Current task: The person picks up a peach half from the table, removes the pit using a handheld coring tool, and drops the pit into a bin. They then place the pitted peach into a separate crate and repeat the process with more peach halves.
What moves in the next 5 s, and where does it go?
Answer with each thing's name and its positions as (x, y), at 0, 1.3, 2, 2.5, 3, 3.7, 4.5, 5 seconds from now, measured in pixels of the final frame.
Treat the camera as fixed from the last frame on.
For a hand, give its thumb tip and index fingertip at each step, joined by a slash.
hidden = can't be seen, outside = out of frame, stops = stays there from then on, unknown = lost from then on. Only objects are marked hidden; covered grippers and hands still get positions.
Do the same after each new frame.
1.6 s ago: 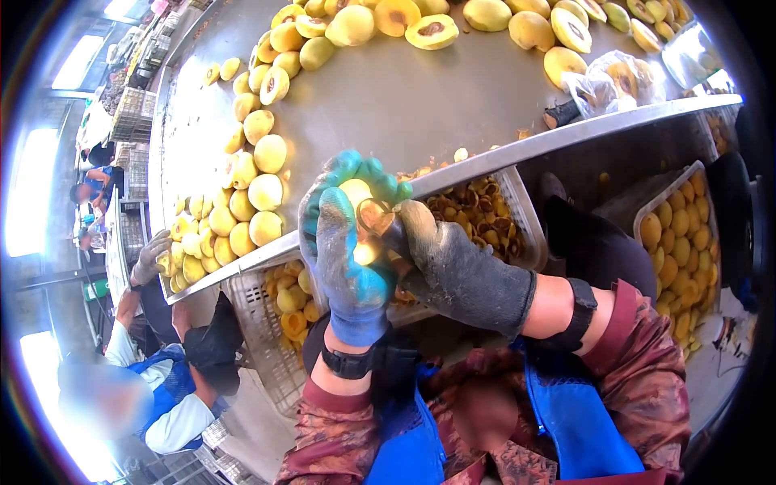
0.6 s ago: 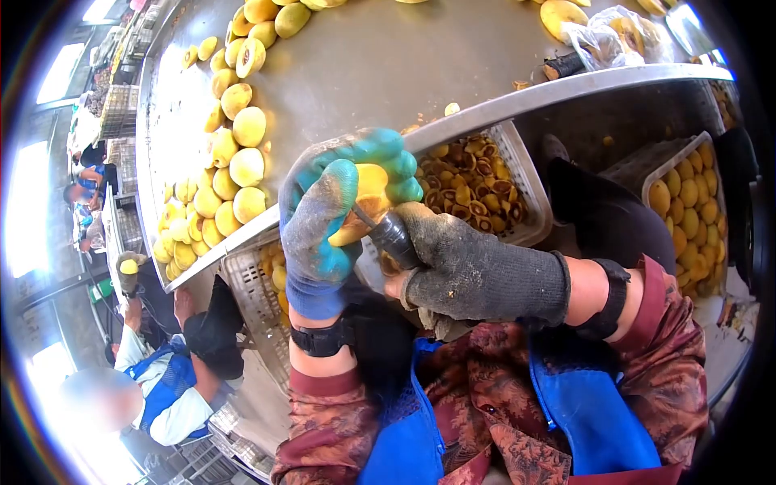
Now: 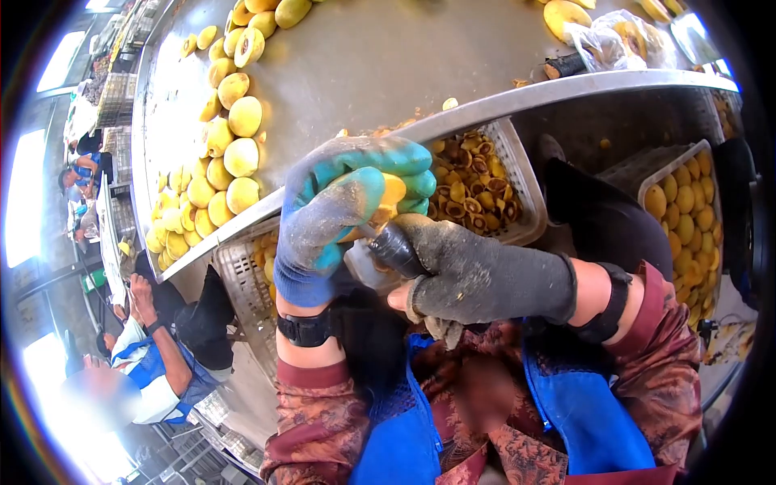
black-handled coring tool: (390, 249) (413, 253) (377, 241) (378, 177) (370, 188) (408, 125) (385, 173) (388, 193)
yellow peach half: (245, 115) (245, 115) (229, 110) (329, 163) (332, 175) (343, 147) (353, 163) (359, 177)
left hand: (364, 174)/(401, 155) (206, 216)/(181, 203) (198, 100)/(223, 82) (264, 131)/(323, 102) (273, 149)/(318, 111) (279, 136)/(317, 111) (308, 144)/(335, 102) (311, 164)/(336, 112)
right hand: (395, 308)/(376, 267) (442, 245)/(429, 232) (389, 268)/(376, 226) (384, 204)/(380, 156) (376, 215)/(375, 184) (389, 166)/(392, 103) (390, 205)/(380, 153) (393, 233)/(385, 186)

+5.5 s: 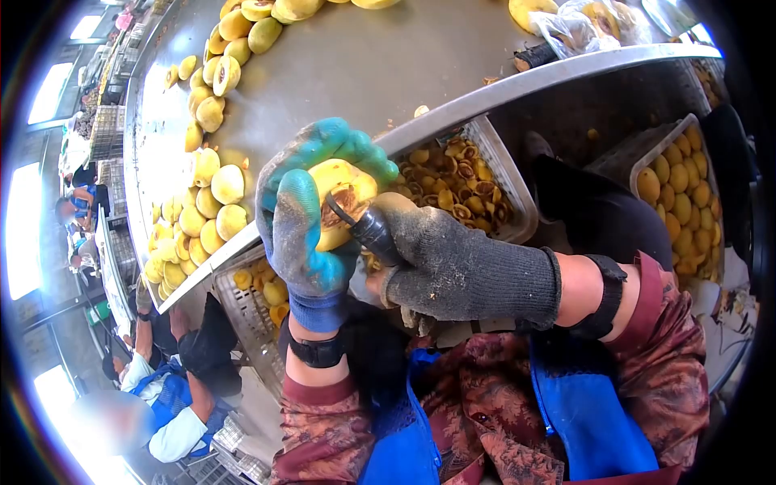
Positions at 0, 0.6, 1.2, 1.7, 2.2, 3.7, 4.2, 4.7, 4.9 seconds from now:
black-handled coring tool: (371, 230) (384, 233) (395, 238) (408, 258) (408, 265) hidden hidden hidden hidden
yellow peach half: (342, 199) (360, 194) (388, 192) (378, 204) (374, 211) hidden hidden hidden hidden
left hand: (286, 187)/(327, 132) (328, 186)/(337, 140) (353, 158)/(382, 146) (388, 191)/(412, 168) (382, 202)/(393, 168) (222, 298)/(205, 273) (412, 250)/(419, 212) (454, 226)/(460, 185) (454, 222)/(452, 188)
right hand: (368, 285)/(360, 249) (383, 268)/(374, 228) (397, 284)/(380, 236) (398, 312)/(386, 294) (398, 322)/(395, 305) (442, 209)/(435, 196) (445, 223)/(445, 217) (486, 197)/(482, 190) (485, 201)/(479, 197)

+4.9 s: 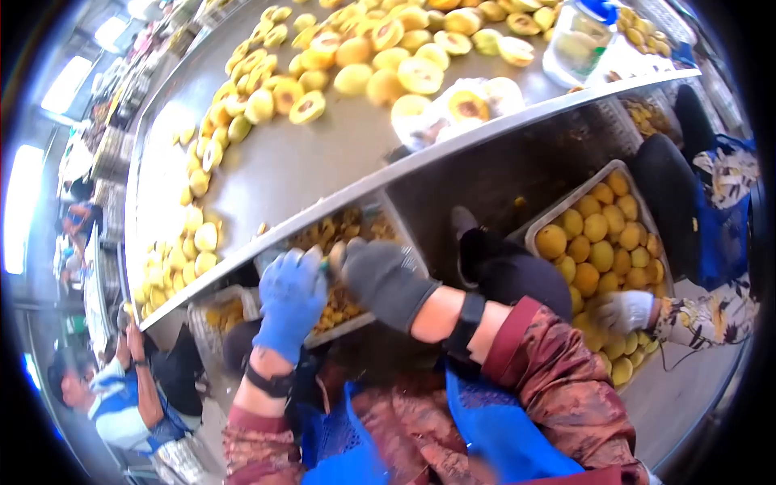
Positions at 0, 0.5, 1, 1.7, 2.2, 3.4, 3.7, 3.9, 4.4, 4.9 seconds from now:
black-handled coring tool: hidden hidden hidden (295, 280) (282, 277) (263, 192) (278, 163) stops
clear plastic bag: (458, 114) (458, 114) (458, 114) (458, 114) (458, 114) (458, 114) (438, 116) (459, 104) (474, 105) (284, 111)
orange-yellow peach half: (468, 107) (468, 107) (468, 107) (468, 107) (468, 107) (457, 112) (460, 113) (479, 94) (518, 42) (450, 87)
left hand: (320, 274)/(318, 253) (316, 278)/(317, 260) (312, 274)/(315, 260) (285, 278)/(289, 263) (277, 284)/(282, 270) (268, 206)/(252, 181) (416, 124)/(412, 96) (428, 125)/(431, 110) (422, 128)/(429, 124) (253, 160)/(252, 132)
right hand: (343, 262)/(344, 259) (343, 263)/(345, 261) (345, 266)/(341, 261) (330, 274)/(328, 263) (316, 279)/(314, 261) (466, 95)/(460, 91) (469, 110)/(459, 97) (484, 96)/(477, 74) (531, 46)/(528, 36) (448, 88)/(457, 73)

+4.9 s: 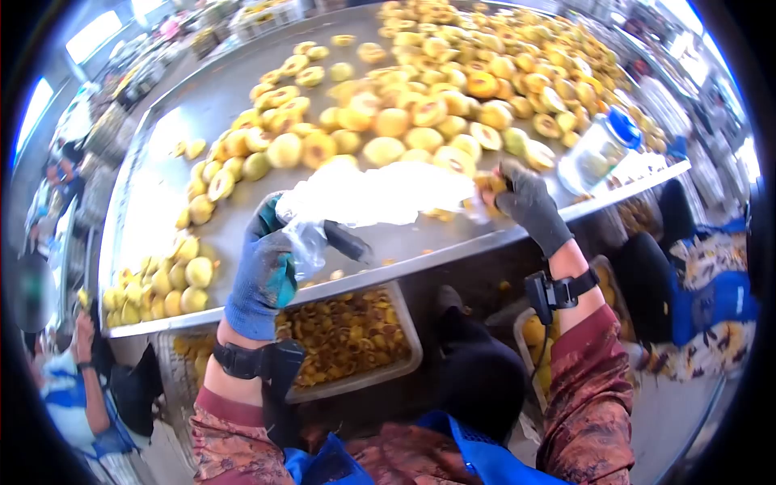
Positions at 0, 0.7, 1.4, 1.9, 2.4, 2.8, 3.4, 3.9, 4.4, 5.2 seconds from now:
black-handled coring tool: (348, 242) (348, 242) (348, 242) (348, 242) (348, 242) (348, 242) (348, 242) (348, 242) (248, 289) (389, 199)
clear plastic bag: (370, 200) outside outside hidden hidden hidden hidden hidden hidden hidden
orange-yellow peach half: (490, 192) (517, 199) stops
left hand: (302, 228)/(302, 194) (200, 422)/(196, 372) (175, 472)/(150, 452) outside unknown
right hand: (486, 191)/(496, 177) (217, 437)/(156, 353) (180, 455)/(166, 449) outside unknown

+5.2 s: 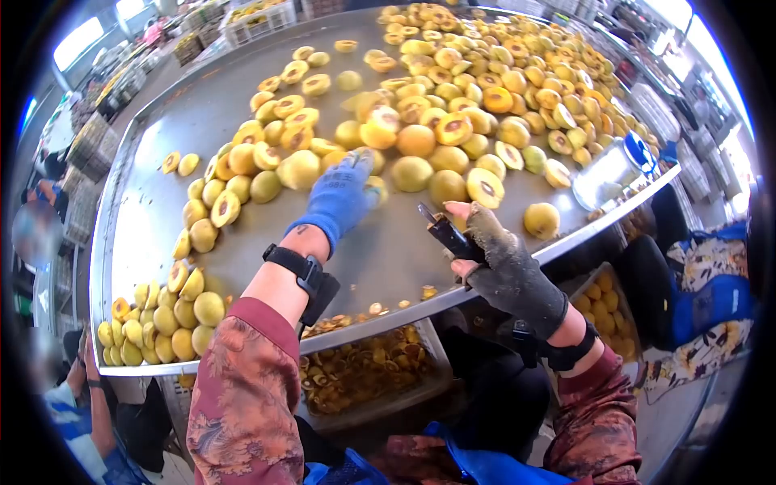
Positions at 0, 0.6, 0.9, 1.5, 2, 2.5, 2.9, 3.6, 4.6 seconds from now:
black-handled coring tool: (451, 236) (558, 303) (486, 433) (315, 376) (299, 352) (297, 354) (303, 373) (320, 380) (321, 403)
yellow peach half: (373, 192) (327, 229) (264, 328) (269, 336) (282, 339) (281, 348) (288, 355) (317, 354) (322, 367)
left hand: (373, 191)/(365, 156) (322, 221)/(331, 219) (221, 304)/(271, 294) (227, 309)/(270, 295) (249, 315)/(272, 292) (264, 334)/(277, 312) (264, 333)/(286, 323) (306, 340)/(327, 330) (329, 362)/(341, 352)
right hand: (457, 257)/(449, 218) (549, 297)/(509, 272) (483, 400)/(452, 359) (325, 384)/(321, 347) (313, 366)/(305, 335) (305, 373)/(304, 350) (306, 395)/(303, 363) (319, 406)/(311, 379) (323, 425)/(330, 422)

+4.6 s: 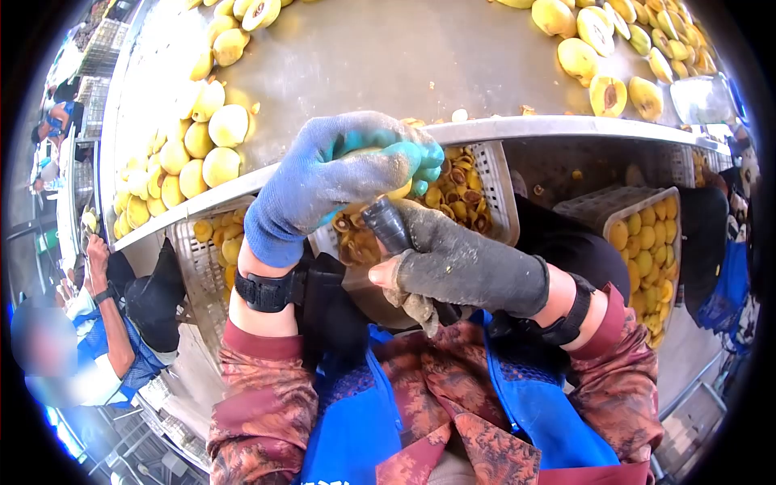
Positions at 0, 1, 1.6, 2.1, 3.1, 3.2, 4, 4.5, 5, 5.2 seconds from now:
black-handled coring tool: (388, 227) (376, 224) (412, 231) (465, 169) (581, 30) (580, 34) (619, 61) (639, 76) (658, 85) (654, 78)
yellow peach half: (386, 176) (338, 129) hidden hidden hidden hidden hidden hidden hidden hidden
handful of peach halves: hidden hidden hidden outside outside outside outside (398, 55) hidden hidden
left hand: (407, 158)/(422, 153) (275, 70)/(359, 65) (259, 48)/outside outside outside outside outside (442, 6)/outside (634, 6)/outside (627, 16)/outside
right hand: (375, 274)/(386, 270) (384, 250)/(374, 196) (441, 232)/(432, 214) (491, 151)/(494, 100) (597, 66)/(595, 28) (599, 76)/(597, 39) (629, 76)/(624, 67) (644, 100)/(639, 66) (656, 99)/(658, 74) (664, 106)/(655, 73)

